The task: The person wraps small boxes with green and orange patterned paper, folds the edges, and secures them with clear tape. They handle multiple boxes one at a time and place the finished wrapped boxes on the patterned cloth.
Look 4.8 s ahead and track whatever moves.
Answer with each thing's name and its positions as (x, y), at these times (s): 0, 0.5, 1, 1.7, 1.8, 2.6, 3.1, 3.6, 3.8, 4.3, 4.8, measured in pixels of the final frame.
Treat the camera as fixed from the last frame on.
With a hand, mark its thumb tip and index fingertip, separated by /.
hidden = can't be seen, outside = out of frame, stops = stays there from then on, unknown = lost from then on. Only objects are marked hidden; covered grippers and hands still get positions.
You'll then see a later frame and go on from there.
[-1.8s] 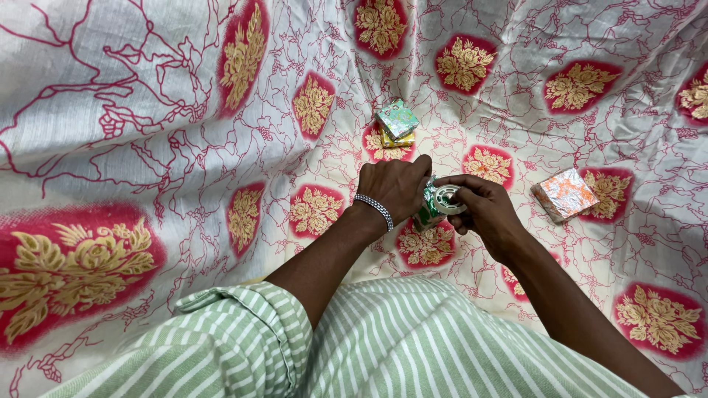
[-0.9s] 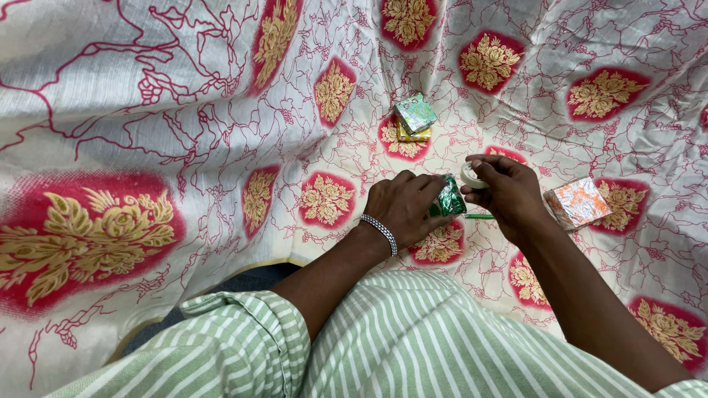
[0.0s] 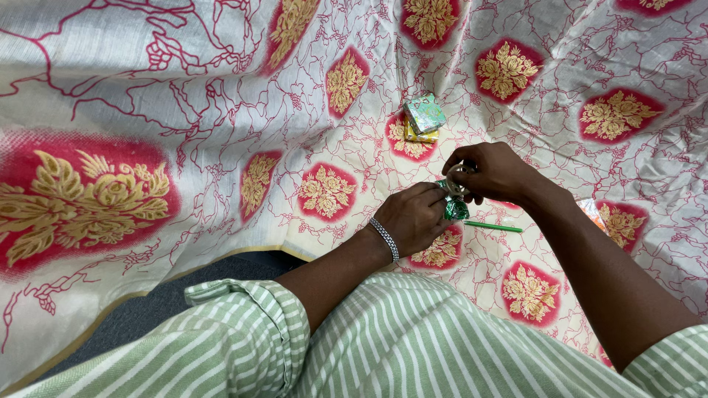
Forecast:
green foil-wrapped box: (454, 206) (453, 209) (438, 204) (441, 203) (442, 203) (447, 209) (454, 200) (450, 199) (453, 197) (447, 195) (443, 196)
clear tape roll: (460, 178) (463, 190) (457, 190) (463, 205) (464, 205) (457, 186) (442, 194) (443, 201) (448, 197) hidden hidden
left hand: (450, 223)/(442, 208) (449, 228)/(448, 185) (446, 226)/(438, 175) (444, 228)/(444, 180) (443, 228)/(445, 183) (447, 220)/(440, 176) (449, 214)/(444, 179) (451, 217)/(462, 186) (450, 209)/(457, 180) (456, 192)/(444, 177) (452, 187)/(435, 170)
right hand: (454, 174)/(449, 174) (458, 191)/(446, 182) (449, 198)/(463, 170) (462, 216)/(460, 189) (461, 217)/(459, 189) (471, 207)/(477, 188) (471, 191)/(472, 172) (460, 207)/(457, 184) (462, 202)/(460, 180) (459, 193)/(451, 178) (458, 190)/(452, 174)

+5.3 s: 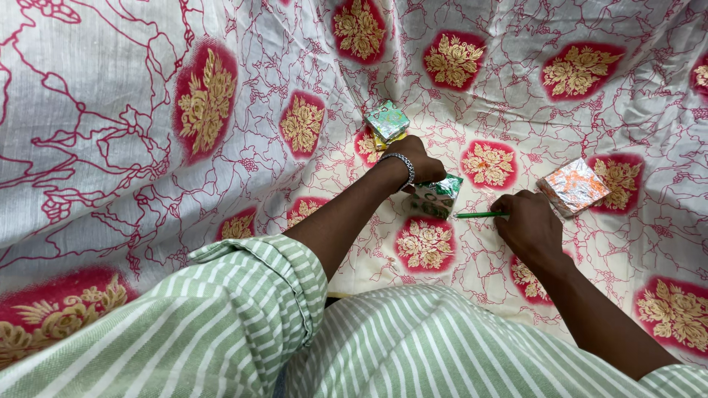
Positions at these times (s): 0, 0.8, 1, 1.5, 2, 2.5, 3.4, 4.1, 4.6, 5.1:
green foil-wrapped box: (437, 196) (425, 188) (428, 188) (424, 191) stops
green pen: (485, 214) (501, 181) (494, 179) (476, 170) (467, 168) (464, 169) (446, 175) (444, 173) (464, 168) (457, 170)
left hand: (440, 177)/(422, 177) (425, 176)/(403, 174) (428, 178)/(414, 173) (425, 176)/(411, 182) (421, 181)/(408, 185) (430, 178)/(408, 182) (424, 176)/(418, 180) (419, 177)/(415, 180) (418, 177)/(409, 177) (417, 179)/(414, 180)
right hand: (498, 223)/(495, 210) (496, 167)/(491, 170) (503, 169)/(470, 167) (446, 179)/(449, 171) (436, 180)/(444, 175) (433, 179)/(440, 175) (426, 182)/(433, 176) (426, 184)/(432, 178) (434, 180)/(439, 175) (433, 184)/(437, 178)

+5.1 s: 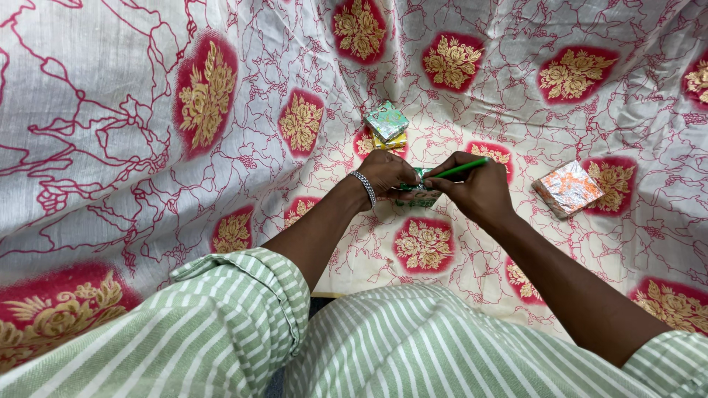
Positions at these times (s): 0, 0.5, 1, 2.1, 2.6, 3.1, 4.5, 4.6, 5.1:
green pen: (457, 169) (466, 163) (450, 171) (472, 155) (466, 151) (482, 140) (452, 164) (445, 166) (461, 161)
left hand: (416, 178)/(413, 180) (419, 177)/(416, 179) (419, 179)/(416, 179) (416, 179)/(405, 179) (413, 175)/(399, 171) (414, 174)/(400, 171) (412, 173)/(400, 169) (411, 175)/(402, 171) (413, 164)/(405, 165)
right hand: (432, 184)/(436, 178) (436, 179)/(441, 175) (431, 182)/(436, 177) (444, 168)/(440, 169) (445, 167)/(443, 162) (482, 163)/(471, 137) (428, 178)/(430, 172) (425, 180)/(426, 171) (430, 174)/(435, 170)

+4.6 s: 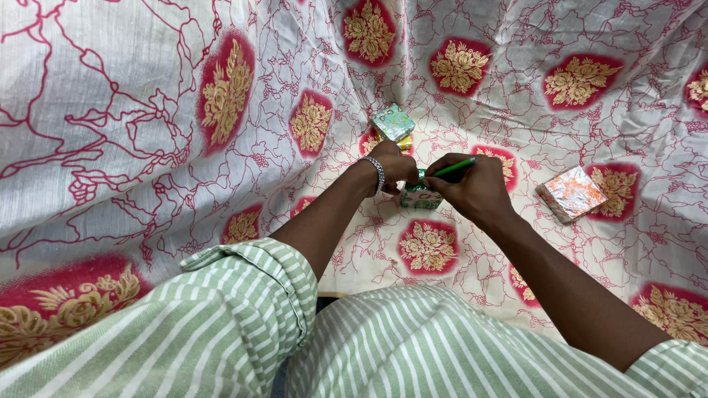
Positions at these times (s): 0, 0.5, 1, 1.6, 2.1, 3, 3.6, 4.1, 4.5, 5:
green foil-wrapped box: (421, 190) (422, 190) (423, 188) (415, 189) (415, 189) (466, 178) (502, 170) (512, 170) (508, 170) (483, 182)
clear tape roll: hidden (392, 187) (390, 191) hidden hidden (491, 227) stops
green pen: (450, 169) (466, 165) (447, 190) (453, 203) (454, 209) (455, 221) stops
left hand: (416, 178)/(406, 174) (417, 168)/(409, 168) (410, 175)/(407, 179) (424, 146)/(410, 143) (494, 175)/(458, 155) (449, 165)/(438, 142) (468, 110)/(474, 109) (478, 107)/(482, 129) (473, 100)/(496, 122) (485, 125)/(475, 134)
right hand: (430, 183)/(431, 174) (435, 177)/(439, 173) (424, 180)/(443, 166) (452, 203)/(467, 168) (461, 204)/(469, 186) (462, 195)/(486, 130) (502, 168)/(538, 123) (574, 126)/(532, 128) (562, 124)/(528, 127) (509, 158)/(504, 131)

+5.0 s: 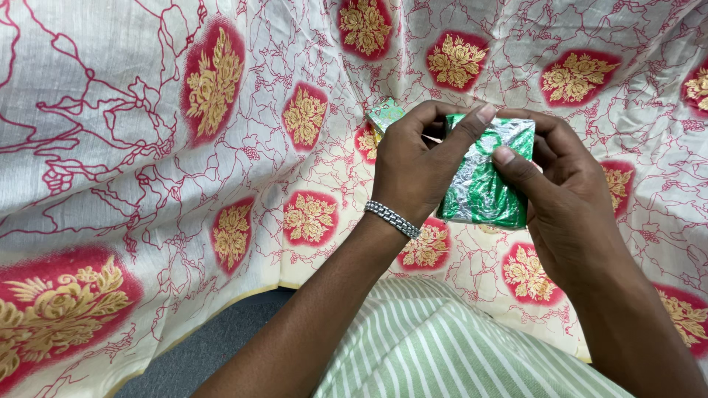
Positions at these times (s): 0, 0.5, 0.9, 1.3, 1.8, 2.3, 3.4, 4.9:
green foil-wrapped box: (487, 171) (509, 186) (550, 137) (553, 157) (535, 153) (529, 149) (498, 155) (516, 161)
left hand: (487, 117)/(476, 125) (459, 111)/(479, 118) (550, 124)/(527, 103) (538, 138)/(493, 141) (518, 152)/(504, 124) (515, 119)/(487, 135) (459, 108)/(469, 139) (527, 163)/(483, 123)
right hand: (511, 149)/(505, 123) (537, 147)/(515, 154) (608, 108)/(532, 134) (589, 137)/(533, 147) (578, 135)/(515, 156) (580, 130)/(516, 138) (543, 147)/(498, 153) (568, 139)/(481, 136)

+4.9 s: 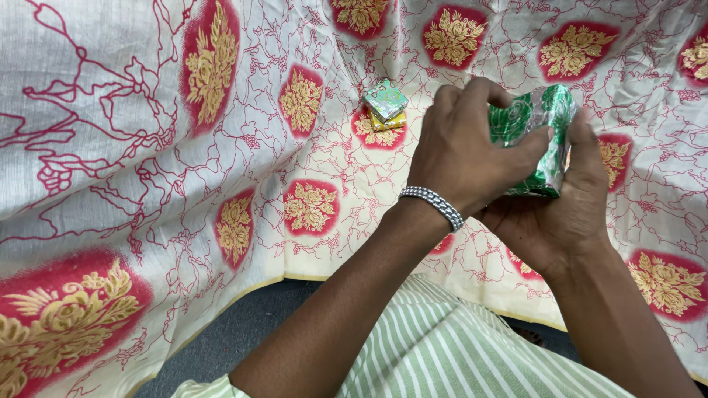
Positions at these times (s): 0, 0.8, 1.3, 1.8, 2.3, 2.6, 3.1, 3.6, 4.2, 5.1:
green foil-wrapped box: (532, 142) (477, 139) (494, 137) (452, 155) (437, 126) (428, 145) (436, 90) (436, 96) stops
orange foil-wrapped box: hidden (567, 160) (567, 160) (567, 160) (567, 160) (567, 160) (567, 160) (560, 150) (530, 138) (491, 123)
left hand: (543, 143)/(492, 101) (472, 117)/(466, 132) (483, 120)/(463, 121) (463, 149)/(428, 134) (445, 155)/(414, 95) (418, 138)/(407, 131) (434, 73)/(429, 100) (464, 129)/(451, 136) (510, 141)/(501, 136) (471, 111)/(452, 101)
right hand: (590, 115)/(491, 116) (511, 142)/(496, 136) (518, 139)/(484, 143) (472, 151)/(472, 133) (454, 155)/(466, 109) (454, 154)/(458, 143) (453, 109)/(455, 100) (536, 166)/(578, 131) (511, 157)/(533, 137) (495, 139)/(512, 125)

